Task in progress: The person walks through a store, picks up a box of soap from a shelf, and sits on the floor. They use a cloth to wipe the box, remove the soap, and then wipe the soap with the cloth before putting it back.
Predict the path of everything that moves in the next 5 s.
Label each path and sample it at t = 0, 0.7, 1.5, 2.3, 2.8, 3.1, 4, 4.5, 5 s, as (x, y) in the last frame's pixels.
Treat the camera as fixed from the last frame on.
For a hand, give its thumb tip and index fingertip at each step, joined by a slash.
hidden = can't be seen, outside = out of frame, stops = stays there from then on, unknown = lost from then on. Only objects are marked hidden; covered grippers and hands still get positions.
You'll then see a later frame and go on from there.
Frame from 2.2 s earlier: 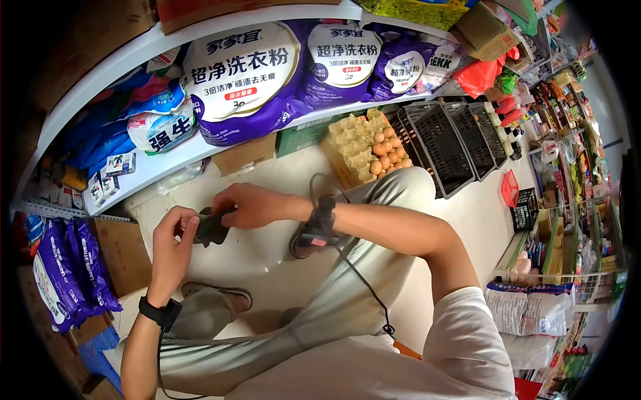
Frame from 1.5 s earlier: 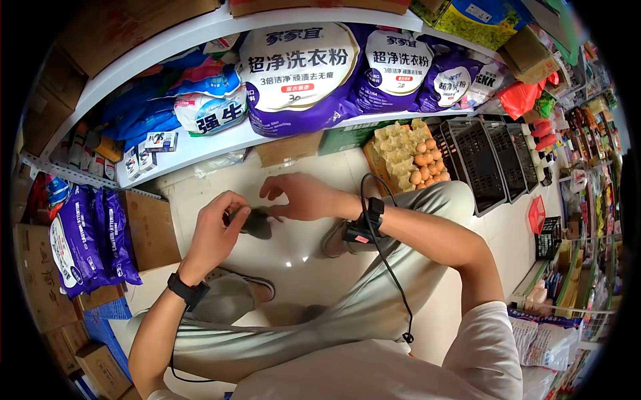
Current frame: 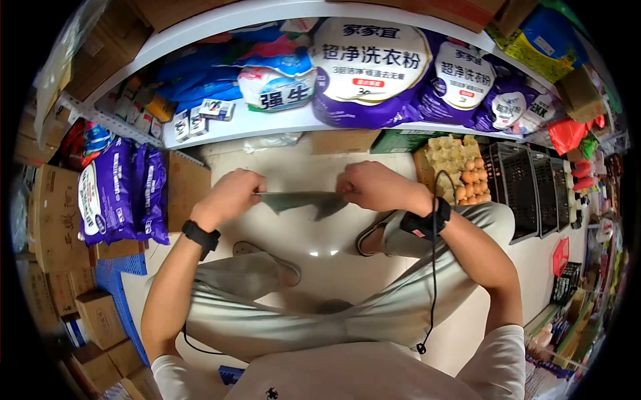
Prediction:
dark green cloth: (302, 203) (370, 67) (354, 82) (317, 101) (328, 180) (349, 199) (343, 128) (318, 201) (318, 226)
white and blue soap box: (217, 110) (217, 110) (217, 110) (217, 110) (217, 110) (219, 109) (271, 157) (305, 204) (301, 218)
left hand: (259, 196)/(259, 193) (269, 101)/(268, 89) (250, 150)/(248, 139) (250, 167)/(248, 161) (201, 122)/(197, 127) (223, 118)/(194, 108) (275, 154)/(276, 145) (302, 210)/(307, 195) (290, 211)/(317, 225)
right hand: (349, 194)/(346, 190) (418, 67)/(430, 44) (372, 57)/(375, 36) (317, 83)/(313, 64) (342, 153)/(340, 146) (362, 191)/(357, 187) (348, 128)/(348, 122) (326, 203)/(325, 197) (321, 234)/(321, 228)

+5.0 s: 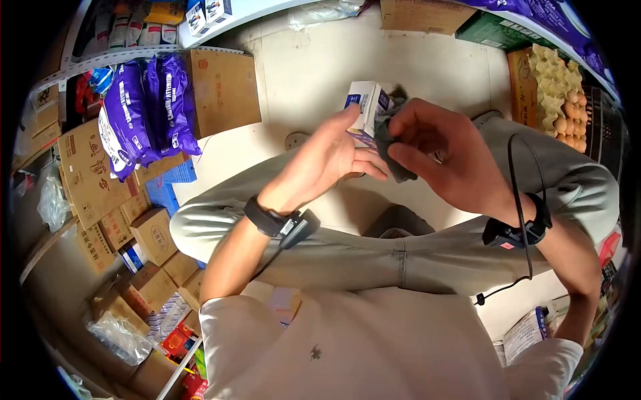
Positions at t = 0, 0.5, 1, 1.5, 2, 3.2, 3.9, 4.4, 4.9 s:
dark green cloth: (395, 135) (398, 126) (409, 93) (402, 85) (392, 132) (420, 111) (385, 116) (379, 122) (385, 148)
white and blue soap box: (367, 113) (363, 127) (354, 137) (382, 132) (367, 120) (376, 138) (359, 108) (332, 104) (357, 120)
left hand: (349, 104)/(392, 127) (328, 89)/(390, 108) (320, 99)/(381, 110) (373, 125)/(389, 112) (355, 114)/(374, 104) (376, 128)/(376, 103) (347, 100)/(358, 85) (314, 96)/(339, 97) (348, 119)/(367, 118)
right hand: (399, 149)/(400, 139) (402, 121)/(400, 108) (432, 60)/(425, 57) (409, 114)/(412, 94) (392, 164)/(390, 145) (428, 94)/(421, 81) (383, 166)/(382, 150) (394, 153)/(390, 135) (393, 176)/(383, 157)

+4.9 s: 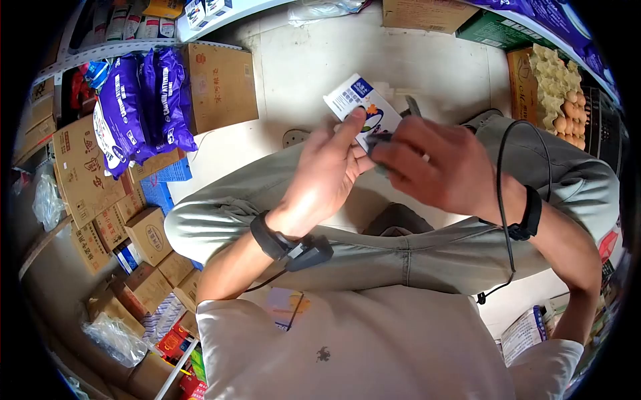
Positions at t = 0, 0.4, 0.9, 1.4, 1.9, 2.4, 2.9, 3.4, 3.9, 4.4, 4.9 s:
dark green cloth: (393, 140) (408, 44) (404, 119) (440, 91) (438, 137) (462, 83) (470, 81) (466, 90) (471, 89) (478, 84) (469, 90)
white and blue soap box: (363, 112) (391, 130) (359, 117) (372, 122) (354, 116) (389, 95) (396, 108) (400, 123) (401, 123) (412, 124) (400, 120)
left hand: (354, 111)/(372, 110) (388, 146)/(377, 114) (374, 134)/(355, 98) (379, 142)/(342, 98) (368, 137)/(326, 105) (339, 139)/(323, 67) (354, 150)/(351, 95) (361, 157)/(348, 114) (344, 147)/(353, 103) (368, 161)/(380, 104) (358, 157)/(369, 114)
right hand: (400, 170)/(391, 149) (436, 81)/(429, 56) (424, 116)/(414, 101) (470, 44)/(446, 32) (399, 144)/(385, 106) (429, 106)/(414, 67) (435, 110)/(412, 71) (434, 123)/(419, 88) (438, 120)/(422, 86) (443, 112)/(428, 79) (436, 120)/(421, 86)

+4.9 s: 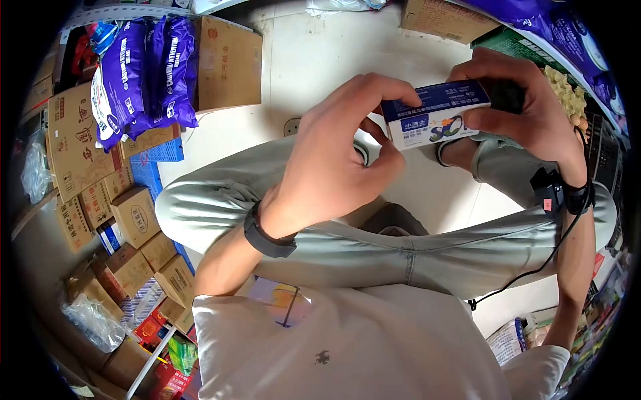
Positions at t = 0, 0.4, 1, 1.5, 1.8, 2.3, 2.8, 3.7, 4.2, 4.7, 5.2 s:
dark green cloth: (503, 97) (504, 100) (501, 129) (495, 130) (494, 131) (498, 132) (517, 95) (494, 171) (492, 166) (488, 175) (489, 177)
white and blue soap box: (437, 114) (435, 111) (441, 113) (436, 122) (436, 118) (445, 106) (443, 109) (420, 142) (417, 141) (422, 141) (424, 145)
left hand: (389, 145)/(410, 103) (380, 135)/(404, 96) (377, 132)/(395, 84) (385, 141)/(396, 95) (371, 127)/(392, 86) (364, 116)/(387, 60) (375, 137)/(383, 73) (352, 105)/(350, 83) (352, 113)/(354, 92) (380, 172)/(338, 112) (377, 168)/(340, 149)
right hand: (469, 120)/(458, 86) (470, 124)/(458, 84) (468, 94)/(453, 79) (460, 102)/(446, 90) (462, 94)/(447, 86) (479, 89)/(456, 71) (494, 106)/(477, 73) (437, 212)/(475, 139) (442, 190)/(472, 135) (433, 193)/(465, 137) (436, 194)/(465, 137)

